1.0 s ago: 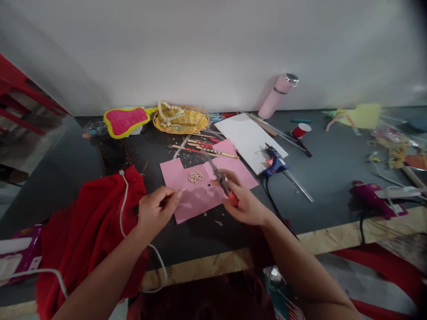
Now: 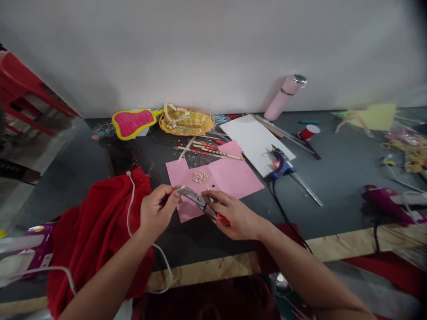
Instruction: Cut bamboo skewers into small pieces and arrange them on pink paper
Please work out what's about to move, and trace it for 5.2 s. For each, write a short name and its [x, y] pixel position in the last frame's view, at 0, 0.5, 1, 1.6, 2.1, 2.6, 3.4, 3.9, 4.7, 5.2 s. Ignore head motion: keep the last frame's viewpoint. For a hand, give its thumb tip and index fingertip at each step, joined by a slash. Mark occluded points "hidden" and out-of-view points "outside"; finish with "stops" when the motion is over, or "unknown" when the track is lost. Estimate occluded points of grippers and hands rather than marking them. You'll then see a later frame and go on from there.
red-handled pruning shears: [206, 206] [206, 207] [208, 205] [207, 206] [213, 198] [213, 201] [213, 201] [212, 197] [211, 199] [213, 202]
thin bamboo skewer: [167, 200] [168, 202] [169, 202] [172, 202] [175, 203] [178, 203] [178, 203] [177, 200] [178, 201] [179, 206]
left hand: [178, 193]/[179, 197] [180, 197]/[181, 203] [182, 197]/[184, 198] [183, 198]/[185, 205] [183, 195]/[182, 199] [185, 197]/[181, 201] [186, 197]/[180, 202] [186, 194]/[184, 195] [186, 195]/[183, 199] [187, 199]/[182, 204]
right hand: [217, 219]/[205, 212] [214, 219]/[203, 194] [218, 216]/[205, 192] [221, 218]/[206, 197] [220, 211]/[211, 186] [226, 215]/[211, 192] [227, 215]/[211, 192] [219, 211]/[210, 186] [221, 212]/[210, 190] [222, 216]/[209, 192]

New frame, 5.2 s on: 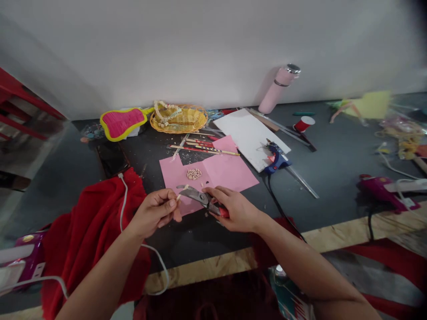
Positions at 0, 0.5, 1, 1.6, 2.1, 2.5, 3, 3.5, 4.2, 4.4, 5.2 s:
red-handled pruning shears: [207, 201] [205, 198] [206, 201] [206, 191] [230, 171] [237, 164] stops
thin bamboo skewer: [171, 208] [170, 203] [171, 206] [172, 199] [177, 197] [179, 197] [180, 200] [181, 201] [177, 199] [176, 198] [179, 209]
left hand: [179, 201]/[174, 205] [180, 197]/[179, 200] [179, 199]/[175, 206] [179, 194]/[179, 199] [184, 196]/[184, 194] [184, 197]/[185, 195] [186, 200]/[189, 187] [187, 201]/[192, 189] [183, 199]/[188, 185] [182, 198]/[187, 184] [186, 205]/[195, 194]
right hand: [217, 215]/[202, 191] [215, 211]/[204, 188] [219, 214]/[203, 191] [217, 203]/[208, 184] [231, 178]/[233, 162] [240, 173]/[243, 159] [224, 174]/[219, 168] [224, 174]/[220, 170] [205, 186]/[200, 185] [204, 178]/[199, 178] [201, 193]/[200, 192]

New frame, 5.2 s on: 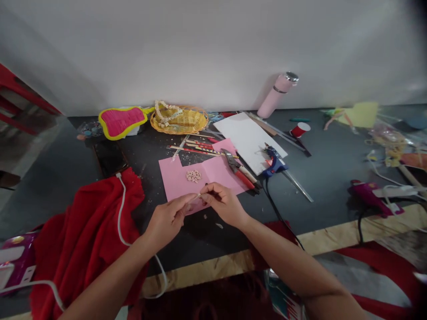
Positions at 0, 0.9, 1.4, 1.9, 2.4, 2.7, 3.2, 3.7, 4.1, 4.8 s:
thin bamboo skewer: [179, 211] [172, 215] [171, 216] [171, 216] [170, 216] [170, 216] [171, 216] [170, 216] [166, 210] [166, 211]
small pale bead: [199, 195] [194, 201] [195, 203] [194, 203] [193, 204] [193, 204] [194, 204] [192, 203] hidden hidden
left hand: [186, 207]/[195, 195] [187, 208]/[189, 209] [188, 207]/[190, 208] [188, 207]/[187, 210] [188, 208]/[186, 211] [188, 208]/[185, 212] [187, 208]/[185, 212] [187, 207]/[183, 211] [184, 201]/[178, 205] [183, 204]/[179, 206]
right hand: [202, 195]/[201, 194] [196, 205]/[195, 200] [193, 207]/[193, 207] [194, 205]/[194, 206] [194, 206]/[194, 206] [194, 206]/[194, 208] [194, 207]/[194, 208] [195, 207]/[193, 206] [209, 183]/[206, 184] [213, 180]/[209, 178]

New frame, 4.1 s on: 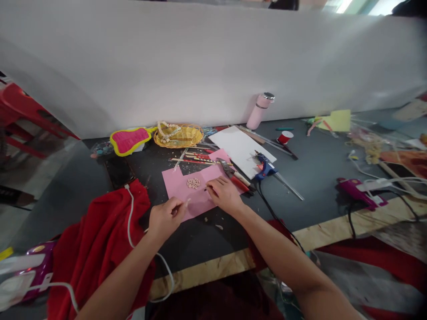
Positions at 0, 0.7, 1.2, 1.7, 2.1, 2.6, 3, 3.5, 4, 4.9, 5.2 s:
red-handled pruning shears: [234, 175] [234, 175] [234, 175] [234, 175] [234, 175] [234, 175] [234, 175] [234, 175] [239, 169] [199, 192] [197, 194]
thin bamboo skewer: [171, 213] [171, 214] [169, 217] [170, 218] [170, 218] [172, 216] [171, 219] [176, 218] [170, 211] [161, 191] [163, 193]
left hand: [186, 204]/[181, 209] [185, 206]/[182, 209] [185, 211]/[184, 212] [185, 211]/[185, 216] [186, 211]/[186, 216] [187, 210]/[186, 214] [189, 212]/[189, 214] [191, 213]/[191, 214] [189, 203]/[187, 205] [170, 184]/[171, 190] [175, 186]/[176, 192]
right hand: [208, 188]/[205, 188] [211, 184]/[207, 183] [208, 186]/[202, 185] [210, 187]/[204, 188] [211, 186]/[205, 187] [206, 189]/[201, 189] [227, 187]/[223, 180] [231, 182]/[234, 176] [238, 168]/[231, 170] [214, 204]/[205, 201] [213, 206]/[203, 203]

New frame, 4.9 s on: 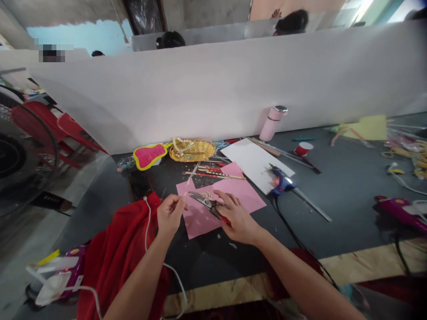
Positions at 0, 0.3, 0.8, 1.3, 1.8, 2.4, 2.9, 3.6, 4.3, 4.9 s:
red-handled pruning shears: [211, 207] [210, 209] [211, 212] [214, 214] [212, 214] [214, 214] [216, 207] [220, 204] stops
thin bamboo skewer: [175, 205] [177, 208] [178, 209] [181, 213] [181, 213] [183, 212] [185, 209] [187, 208] stops
left hand: [184, 199]/[185, 205] [188, 201]/[189, 207] [189, 202]/[190, 208] [192, 207]/[192, 212] [191, 206]/[192, 213] [193, 207]/[188, 215] [193, 204]/[193, 203] [193, 203]/[190, 210] stops
right hand: [227, 221]/[217, 217] [225, 223]/[216, 219] [224, 223]/[216, 223] [223, 225]/[209, 204] [223, 227]/[209, 209] [226, 227]/[210, 207] [227, 222]/[214, 202] [230, 218]/[217, 200] stops

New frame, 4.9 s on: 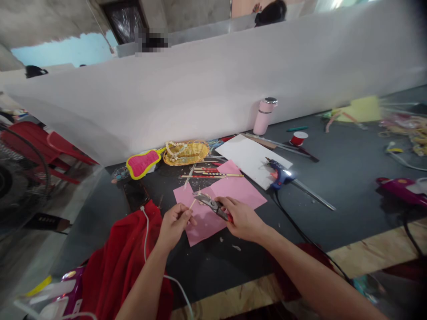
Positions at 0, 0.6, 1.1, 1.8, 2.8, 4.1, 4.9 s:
red-handled pruning shears: [216, 206] [216, 207] [217, 205] [217, 206] [217, 205] [216, 211] [217, 215]
thin bamboo skewer: [185, 213] [186, 214] [185, 212] [185, 214] [186, 213] [185, 221] [185, 226]
left hand: [191, 210]/[189, 217] [192, 209]/[190, 217] [191, 210]/[191, 214] [191, 210]/[188, 217] [192, 210]/[191, 214] [192, 218]/[185, 223] [190, 222]/[188, 227]

